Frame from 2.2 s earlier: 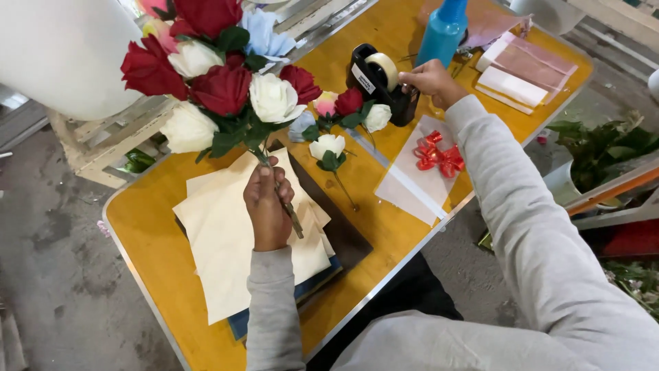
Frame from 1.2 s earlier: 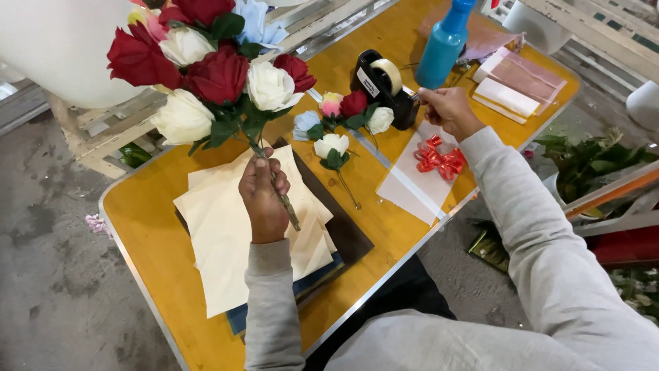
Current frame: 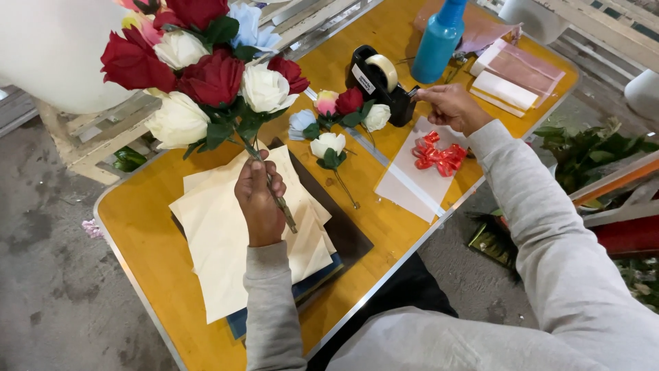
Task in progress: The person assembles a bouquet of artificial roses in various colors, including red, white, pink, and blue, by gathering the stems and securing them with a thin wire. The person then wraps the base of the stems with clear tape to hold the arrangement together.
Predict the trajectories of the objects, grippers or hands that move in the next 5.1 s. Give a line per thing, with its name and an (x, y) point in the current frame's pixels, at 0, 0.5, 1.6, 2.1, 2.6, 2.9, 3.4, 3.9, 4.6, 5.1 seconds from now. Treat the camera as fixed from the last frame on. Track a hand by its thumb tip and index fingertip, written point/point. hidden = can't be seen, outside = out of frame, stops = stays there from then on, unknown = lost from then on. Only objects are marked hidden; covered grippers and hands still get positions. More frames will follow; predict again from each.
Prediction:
bouquet of artificial roses: (213, 89) (204, 88) (254, 99) (287, 99) (315, 90) (318, 90) (291, 67) (255, 72) (282, 86) (224, 90)
strip of clear tape: (412, 93) hidden hidden (290, 168) hidden hidden hidden (262, 166) (261, 162) (260, 159)
left hand: (257, 164)/(268, 154) (253, 164)/(265, 155) (268, 169)/(265, 161) (278, 168)/(275, 163) (283, 171)/(264, 162) (278, 172)/(275, 159) (262, 172)/(251, 155) (243, 175)/(231, 159) (238, 177)/(222, 161) (238, 174)/(229, 160)
right hand: (416, 93)/(418, 98) (409, 111)/(412, 113) (332, 167)/(317, 157) (301, 168)/(304, 172) (272, 155)/(288, 160) (274, 155)/(287, 162) (264, 158)/(274, 156) (271, 168)/(268, 157) (268, 181)/(271, 138) (273, 152)/(272, 151)

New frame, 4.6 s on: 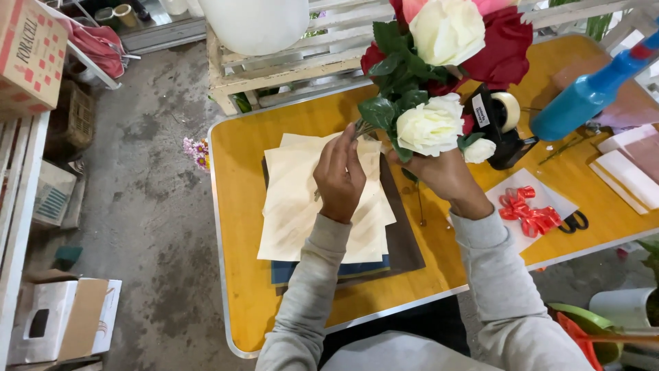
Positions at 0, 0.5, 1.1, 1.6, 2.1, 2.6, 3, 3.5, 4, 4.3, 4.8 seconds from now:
bouquet of artificial roses: (432, 80) (377, 67) (364, 68) (352, 74) (346, 75) (341, 74) (352, 69) (361, 69) (380, 75) (375, 71) (389, 61)
left hand: (355, 142)/(351, 124) (352, 141)/(349, 127) (366, 142)/(364, 136) (357, 140)/(363, 133) (369, 148)/(367, 123) (363, 149)/(364, 127) (358, 147)/(361, 135) (368, 148)/(363, 139) (366, 144)/(366, 134) (367, 143)/(373, 142) (371, 144)/(383, 140)
right hand: (374, 158)/(391, 123) (388, 135)/(387, 134) (388, 127)/(386, 127) (386, 125)/(383, 126) (388, 121)/(385, 125) (387, 125)/(383, 127) (378, 125)/(375, 126) (378, 123)/(375, 124) (376, 124)/(377, 124) (378, 127)/(383, 118) (383, 116)/(387, 105)

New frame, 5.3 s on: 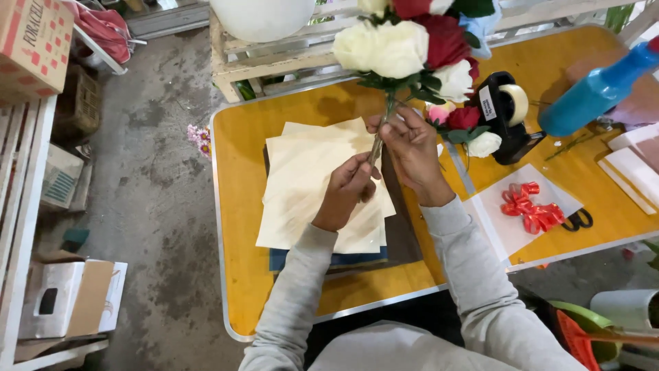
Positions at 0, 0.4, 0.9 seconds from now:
bouquet of artificial roses: (410, 54) (369, 84) (331, 90)
left hand: (366, 161)/(373, 149) (351, 178)/(363, 178) (342, 178)/(348, 176)
right hand: (380, 127)/(386, 107) (352, 162)/(347, 150) (345, 166)/(331, 164)

